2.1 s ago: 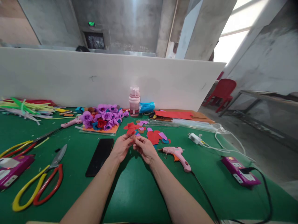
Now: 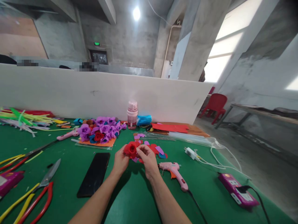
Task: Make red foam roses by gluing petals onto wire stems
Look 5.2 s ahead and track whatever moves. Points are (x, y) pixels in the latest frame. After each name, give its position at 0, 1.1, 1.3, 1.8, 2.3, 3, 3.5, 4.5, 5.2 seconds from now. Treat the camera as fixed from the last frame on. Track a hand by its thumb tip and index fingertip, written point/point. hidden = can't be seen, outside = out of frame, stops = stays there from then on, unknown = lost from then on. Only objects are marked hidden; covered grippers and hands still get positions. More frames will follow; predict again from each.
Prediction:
right hand: (137, 149)/(137, 150) (130, 154)/(131, 157) (136, 149)/(134, 157) (135, 151)/(135, 151) (136, 149)/(137, 152) (145, 144)/(144, 146) (141, 145)/(138, 148) (137, 149)/(137, 151) (138, 148)/(138, 150)

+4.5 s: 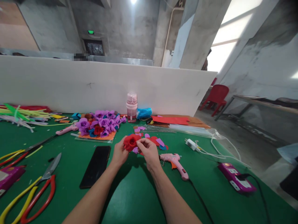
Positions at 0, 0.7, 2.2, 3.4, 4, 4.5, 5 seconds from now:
right hand: (136, 141)/(137, 144) (138, 140)/(138, 143) (141, 138)/(139, 142) (175, 149)/(172, 144) (141, 136)/(135, 139) (140, 137)/(139, 141) (142, 137)/(141, 140)

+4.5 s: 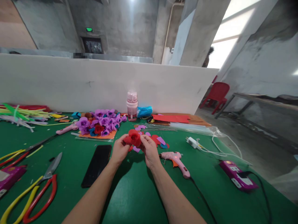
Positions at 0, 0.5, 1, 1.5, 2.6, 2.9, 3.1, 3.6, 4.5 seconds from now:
red foam rose on wire stem: (134, 138) (130, 137) (131, 138) (132, 138) (132, 139) (127, 134) (129, 136) (130, 139) (129, 136)
left hand: (133, 144)/(134, 138) (133, 140)/(131, 135) (133, 140)/(132, 135) (134, 140)/(133, 137) (134, 140)/(133, 137) (131, 138)/(128, 131) (133, 138)/(130, 133) (133, 141)/(130, 139) (133, 138)/(132, 135)

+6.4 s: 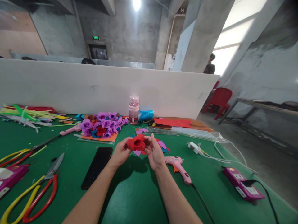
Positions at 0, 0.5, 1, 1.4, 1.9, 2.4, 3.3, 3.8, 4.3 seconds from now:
red foam rose on wire stem: (136, 143) (136, 144) (137, 146) (138, 148) (138, 149) (136, 147) stops
left hand: (136, 146)/(137, 144) (136, 147)/(136, 141) (136, 147)/(137, 144) (138, 150)/(138, 145) (138, 152)/(139, 146) (135, 148)/(136, 144) stops
right hand: (152, 133)/(142, 138) (152, 133)/(142, 139) (150, 134)/(143, 140) (150, 134)/(141, 142) (148, 135)/(139, 144) (151, 134)/(139, 139) (153, 132)/(141, 136) (149, 134)/(139, 139) (149, 135)/(142, 142)

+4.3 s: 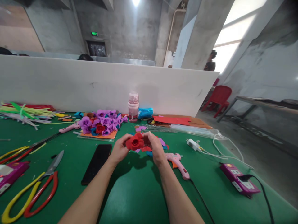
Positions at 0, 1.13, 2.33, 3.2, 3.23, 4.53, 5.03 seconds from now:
red foam rose on wire stem: (136, 142) (138, 145) (128, 137) (129, 137) (129, 137) (129, 138) (131, 139)
left hand: (135, 144)/(135, 140) (136, 145)/(138, 142) (129, 139)/(126, 139) (132, 138)/(130, 133) (132, 139)/(130, 133) (132, 141)/(130, 139) (134, 141)/(131, 139)
right hand: (148, 132)/(141, 138) (154, 129)/(141, 136) (138, 139)/(135, 140) (146, 134)/(144, 138) (145, 135)/(144, 138) (141, 137)/(140, 140) (133, 143)/(137, 145)

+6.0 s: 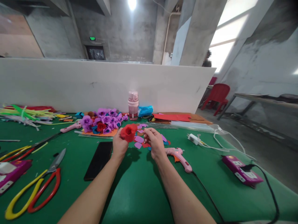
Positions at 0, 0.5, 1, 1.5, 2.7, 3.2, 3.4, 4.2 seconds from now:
red foam rose on wire stem: (129, 132) (127, 132) (134, 133) (134, 133) (135, 129) (137, 131) stops
left hand: (133, 134)/(131, 131) (132, 134)/(129, 132) (138, 137)/(135, 131) (136, 137)/(135, 132) (135, 133)/(137, 135) (137, 136)/(139, 138) stops
right hand: (143, 129)/(144, 134) (137, 133)/(136, 136) (141, 133)/(141, 134) (143, 129)/(141, 133) (142, 133)/(144, 125) (144, 133)/(142, 129) (144, 134)/(141, 130) (145, 131)/(144, 130)

